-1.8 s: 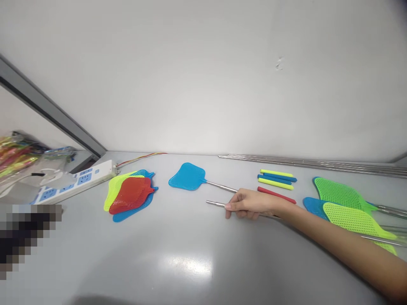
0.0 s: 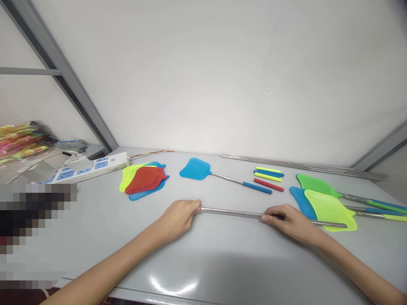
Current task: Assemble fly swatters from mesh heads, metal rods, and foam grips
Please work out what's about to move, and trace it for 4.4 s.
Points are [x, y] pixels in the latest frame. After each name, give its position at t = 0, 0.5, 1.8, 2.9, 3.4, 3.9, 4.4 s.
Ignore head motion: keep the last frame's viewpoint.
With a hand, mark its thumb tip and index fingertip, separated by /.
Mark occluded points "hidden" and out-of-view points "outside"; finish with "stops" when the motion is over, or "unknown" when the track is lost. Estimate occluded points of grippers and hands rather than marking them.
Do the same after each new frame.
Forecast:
telescopic metal rod: [254, 215] [240, 216] [235, 230] [237, 225] [239, 215] [241, 216] [243, 208]
red mesh swatter head: [146, 179] [146, 179] [146, 179] [146, 179] [146, 179] [150, 175] [168, 166]
left hand: [196, 208]/[193, 219] [206, 210]/[200, 221] [222, 231]/[220, 239] [219, 224]/[208, 232] [194, 188]/[195, 190] [159, 176]/[159, 169] [162, 172]/[169, 162]
right hand: [263, 216]/[269, 229] [245, 217]/[257, 230] [241, 237]/[250, 251] [247, 226]/[244, 240] [249, 218]/[245, 231] [251, 219]/[245, 231] [253, 210]/[246, 222]

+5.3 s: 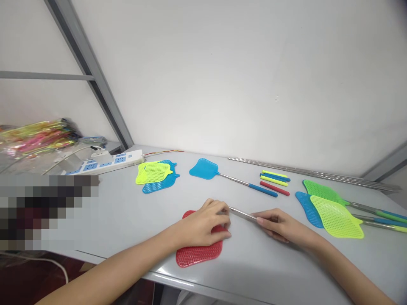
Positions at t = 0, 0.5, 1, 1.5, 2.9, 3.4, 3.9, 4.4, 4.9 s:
telescopic metal rod: [249, 217] [249, 222] [249, 221] [249, 222] [256, 217] [255, 224] [259, 215] [251, 217] [252, 217]
red mesh swatter head: [200, 240] [198, 232] [199, 233] [199, 233] [207, 205] [208, 207] [210, 206] [199, 203] [201, 210]
red foam grip: [275, 188] [275, 188] [275, 188] [275, 188] [275, 188] [275, 188] [275, 188] [272, 185] [287, 208]
left hand: [230, 237]/[228, 232] [225, 216]/[221, 221] [226, 215]/[222, 220] [226, 215]/[221, 221] [214, 190]/[214, 193] [217, 196]/[217, 199] [218, 193]/[219, 197] [209, 193]/[200, 184] [223, 212]/[224, 198]
right hand: [258, 220]/[247, 222] [262, 227]/[251, 227] [261, 227]/[260, 238] [260, 228]/[257, 239] [267, 223]/[258, 228] [262, 230]/[267, 246] [267, 210]/[259, 206] [278, 188]/[274, 186] [296, 208]/[291, 210]

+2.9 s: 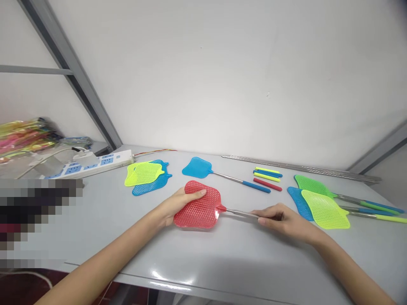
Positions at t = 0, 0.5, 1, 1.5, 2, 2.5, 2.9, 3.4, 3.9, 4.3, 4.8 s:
telescopic metal rod: [249, 214] [249, 221] [253, 212] [244, 215] [245, 215] [245, 216] [246, 217] [236, 221] [233, 222] [232, 219] [235, 201]
red mesh swatter head: [198, 206] [200, 209] [203, 208] [192, 205] [193, 213] [190, 207] [189, 206] [186, 210] [184, 214] [183, 213] [199, 199]
red foam grip: [268, 185] [268, 185] [268, 185] [266, 182] [280, 204] [286, 218] [287, 220] [261, 223] [254, 222] [252, 219] [258, 206]
left hand: [206, 189]/[207, 192] [210, 196]/[210, 199] [211, 193]/[212, 196] [202, 193]/[193, 184] [216, 211]/[218, 197] [224, 213]/[222, 216] [224, 214]/[221, 216] [224, 223]/[215, 230] [221, 223]/[215, 231] [222, 220]/[214, 228] [213, 202]/[216, 192]
right hand: [260, 220]/[251, 225] [256, 227]/[261, 243] [261, 207]/[253, 203] [271, 185]/[267, 182] [288, 204]/[283, 205] [293, 218]/[286, 218] [293, 219]/[286, 220] [266, 222]/[260, 229] [253, 217]/[262, 234] [251, 216]/[263, 231] [260, 203]/[274, 219]

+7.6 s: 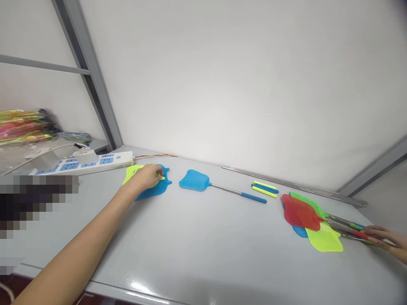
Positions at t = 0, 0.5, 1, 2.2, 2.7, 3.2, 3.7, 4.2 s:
neon yellow mesh swatter head: [142, 178] [144, 180] [147, 180] [151, 181] [166, 191] [157, 192] [163, 192] [163, 192]
telescopic metal rod: hidden hidden [291, 184] [285, 160] [273, 183] [257, 200] [262, 217] [253, 223]
left hand: [162, 177]/[162, 178] [165, 178]/[166, 179] [170, 178]/[169, 181] [175, 169]/[174, 172] [188, 177]/[187, 181] [201, 191]/[201, 195] [211, 215]/[206, 220] [213, 218]/[207, 225]

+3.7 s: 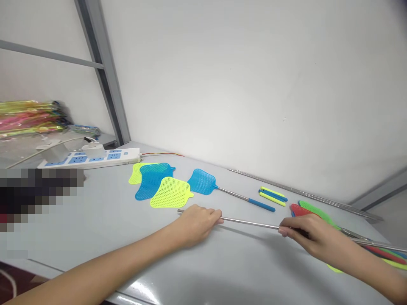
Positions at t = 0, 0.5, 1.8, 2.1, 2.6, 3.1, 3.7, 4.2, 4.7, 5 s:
telescopic metal rod: [273, 227] [263, 232] [277, 217] [262, 221] [241, 214] [242, 219] [240, 220] [239, 221] stops
left hand: [218, 220]/[213, 225] [220, 223]/[213, 230] [218, 209]/[207, 218] [219, 206]/[207, 207] [216, 201]/[196, 202] [216, 205]/[197, 207] [214, 202]/[197, 208] [213, 204]/[198, 211] [216, 210]/[199, 211] [215, 209]/[199, 209]
right hand: [279, 230]/[292, 245] [266, 231]/[276, 249] [229, 211]/[238, 224] [226, 209]/[234, 222] [225, 208]/[223, 219] [228, 215]/[239, 225] [226, 215]/[230, 228] [224, 218]/[230, 229] stops

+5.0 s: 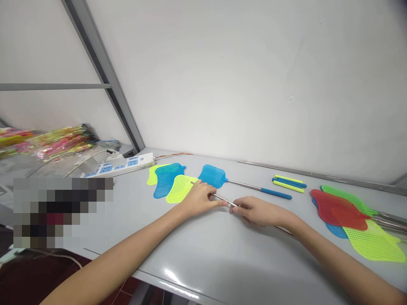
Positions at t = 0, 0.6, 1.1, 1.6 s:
left hand: [226, 201]/[210, 202] [227, 200]/[218, 199] stops

